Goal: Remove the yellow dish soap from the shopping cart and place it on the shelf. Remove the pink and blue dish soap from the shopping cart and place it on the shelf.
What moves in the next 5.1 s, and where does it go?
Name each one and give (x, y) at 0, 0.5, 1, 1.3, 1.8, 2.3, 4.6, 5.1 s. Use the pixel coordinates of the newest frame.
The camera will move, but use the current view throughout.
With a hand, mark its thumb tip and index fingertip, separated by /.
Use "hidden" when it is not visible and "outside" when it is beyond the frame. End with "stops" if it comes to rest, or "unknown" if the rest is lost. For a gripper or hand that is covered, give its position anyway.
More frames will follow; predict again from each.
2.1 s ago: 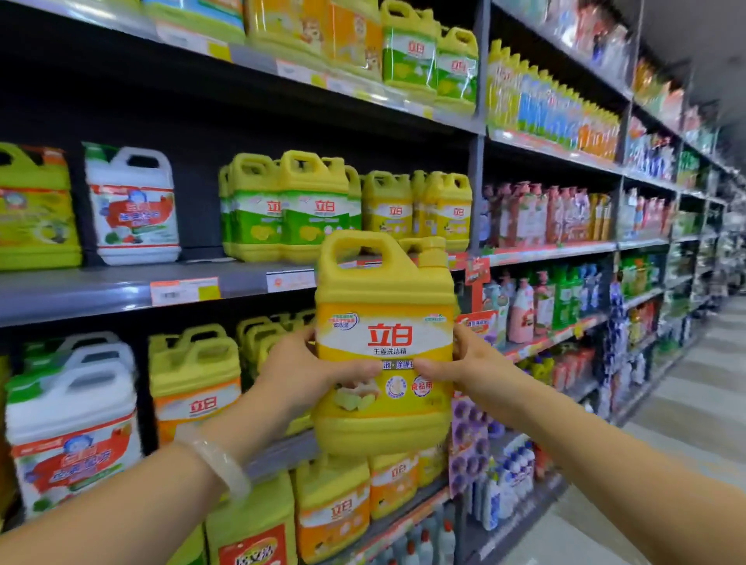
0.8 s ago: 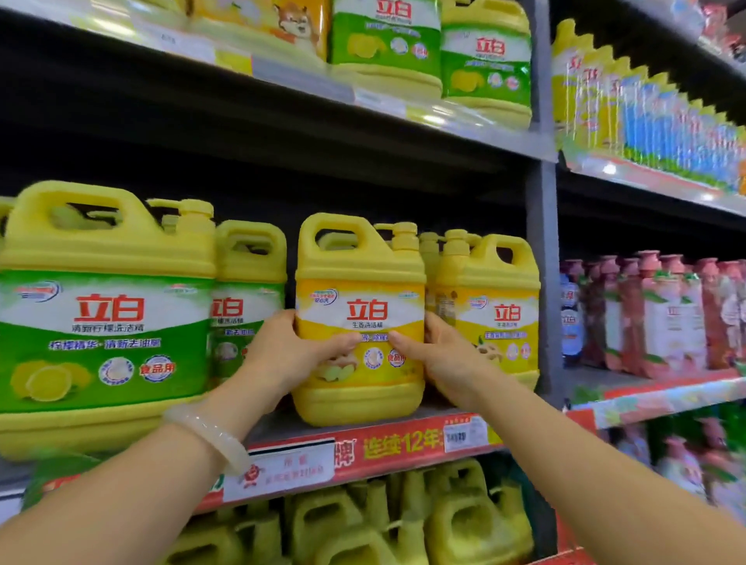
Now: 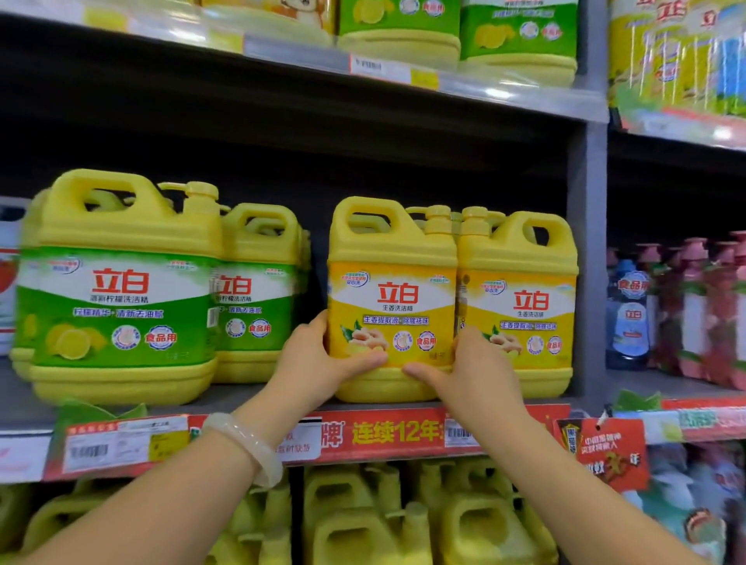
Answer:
left hand: (394, 361)/(362, 321) (294, 420)/(280, 349) unknown
right hand: (400, 356)/(449, 348) (337, 434)/(356, 385) unknown

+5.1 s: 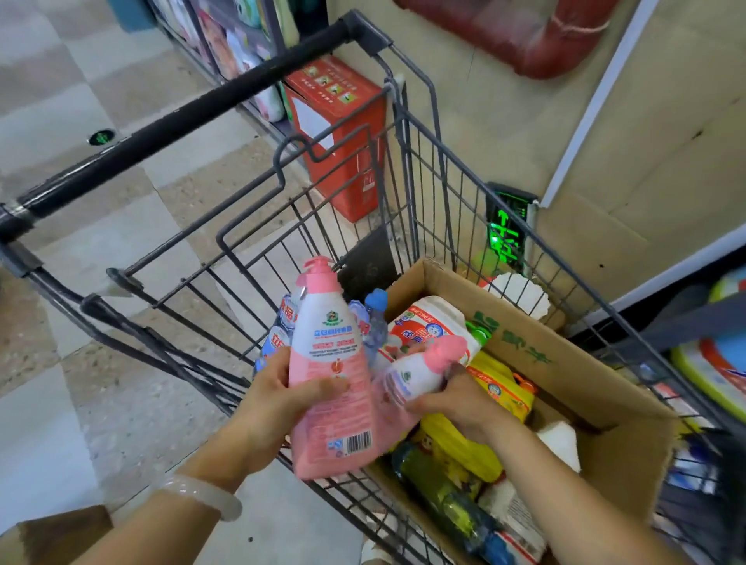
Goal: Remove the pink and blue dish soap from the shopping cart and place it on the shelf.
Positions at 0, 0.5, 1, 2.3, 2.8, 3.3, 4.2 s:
pink pump bottle of dish soap: (330, 375) (432, 410) outside hidden hidden hidden hidden
pink pump bottle of dish soap: (404, 390) (574, 463) hidden hidden hidden hidden hidden
left hand: (351, 401)/(337, 357) (461, 435)/(460, 394) outside unknown
right hand: (401, 415)/(404, 367) (584, 382)/(580, 385) outside unknown

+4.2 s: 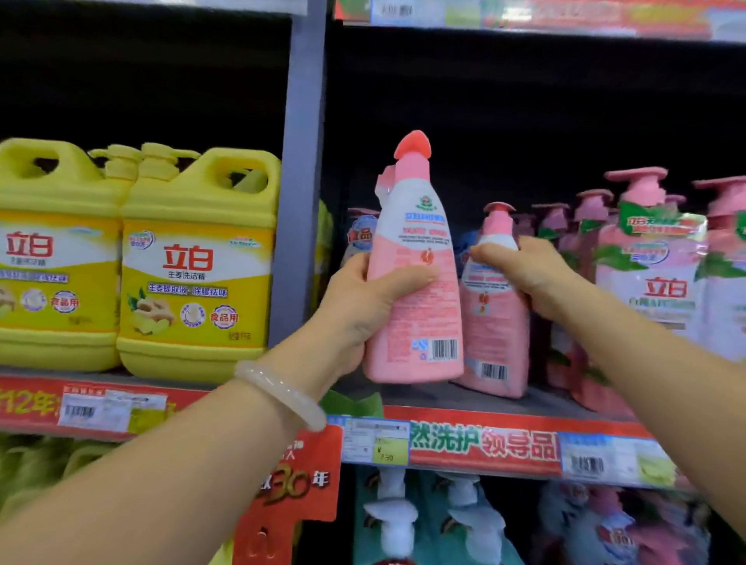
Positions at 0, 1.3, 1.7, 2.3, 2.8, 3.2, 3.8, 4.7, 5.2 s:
pink pump bottle of dish soap: (413, 266) (382, 295) (373, 293) (368, 290) (361, 289) (361, 289) (361, 289) (361, 289) hidden
pink pump bottle of dish soap: (493, 305) (492, 300) (492, 300) (492, 300) (487, 302) (445, 297) (380, 287) (367, 285) (362, 291)
left hand: (435, 277)/(411, 261) (404, 352)/(371, 296) (390, 345)/(333, 262) (389, 335)/(355, 257) (523, 356)/(445, 288) (456, 346)/(459, 328) (356, 343)/(340, 328) (343, 347)/(328, 329) (344, 367)/(311, 314)
right hand: (470, 251)/(482, 255) (369, 328)/(376, 303) (369, 318)/(376, 310) (422, 277)/(437, 260) (525, 285)/(503, 313) (451, 353)/(429, 331) (349, 365)/(359, 329) (353, 382)/(370, 334) (381, 373)/(412, 331)

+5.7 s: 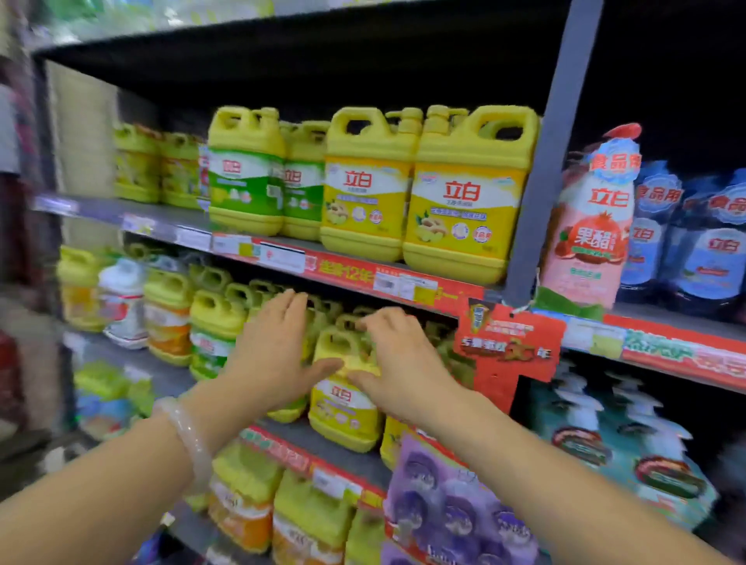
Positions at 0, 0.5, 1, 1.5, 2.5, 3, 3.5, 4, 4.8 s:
left hand: (357, 355)/(304, 287) outside outside outside outside outside outside outside outside/(27, 456)
right hand: (342, 367)/(353, 319) outside outside outside outside outside outside outside outside

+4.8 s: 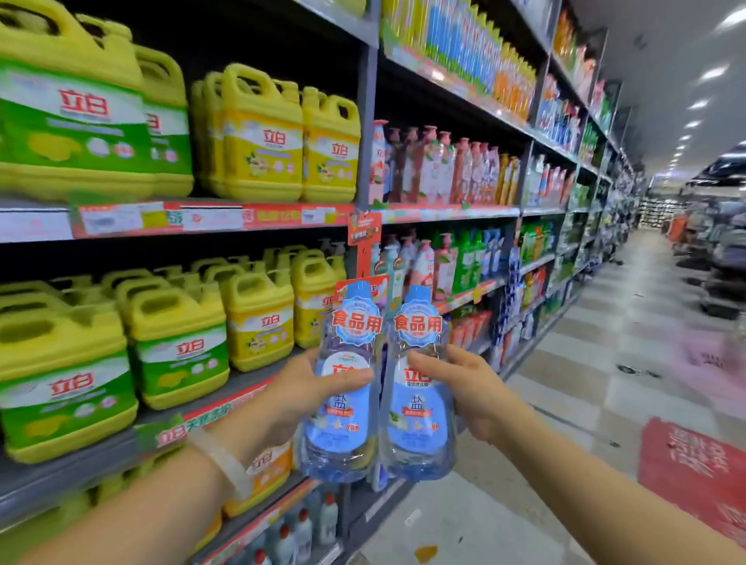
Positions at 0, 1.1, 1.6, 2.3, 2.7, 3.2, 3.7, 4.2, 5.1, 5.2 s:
clear blue dish soap bottle: (345, 387) (425, 185) (417, 168) (409, 169) (405, 170) (398, 163) (395, 168) (389, 167) (377, 168) (376, 168)
clear blue dish soap bottle: (417, 387) (451, 186) (423, 164) (398, 173) (399, 174) (413, 170) (413, 170) (411, 170) stops
left hand: (377, 378)/(363, 360) (438, 184)/(432, 180) (436, 168)/(422, 167) (422, 165)/(413, 163) (420, 165)/(408, 164) (411, 161)/(402, 159) (400, 193)/(390, 155) (389, 192)/(391, 158) (378, 195)/(373, 161) (378, 195)/(369, 168)
right hand: (408, 359)/(406, 353) (450, 178)/(446, 175) (423, 154)/(423, 156) (396, 189)/(400, 178) (403, 189)/(402, 186) (404, 189)/(399, 177) (401, 202)/(394, 186) (395, 201)/(406, 162) stops

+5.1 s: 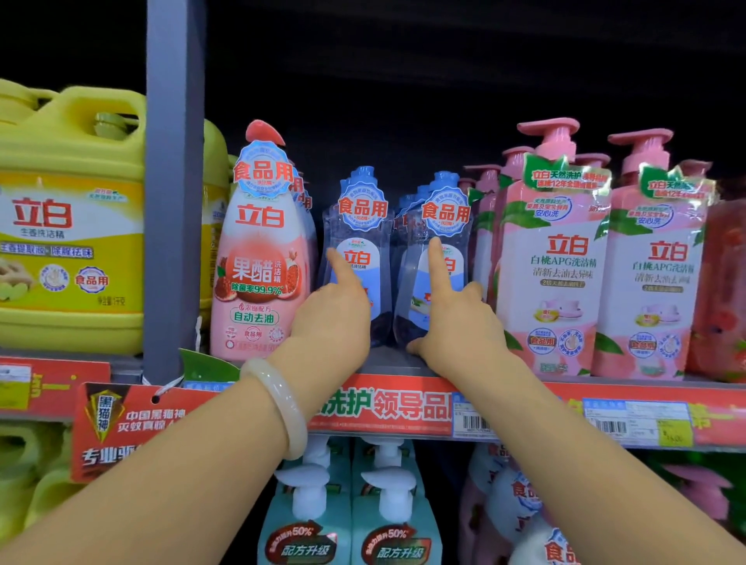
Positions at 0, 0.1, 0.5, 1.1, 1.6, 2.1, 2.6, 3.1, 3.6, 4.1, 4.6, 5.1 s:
left hand: (355, 324)/(330, 241) (355, 324)/(328, 257) (350, 322)/(335, 290) (341, 304)/(315, 276) outside unknown
right hand: (411, 337)/(437, 234) (412, 338)/(446, 236) (406, 340)/(461, 241) (366, 315)/(378, 266) outside unknown

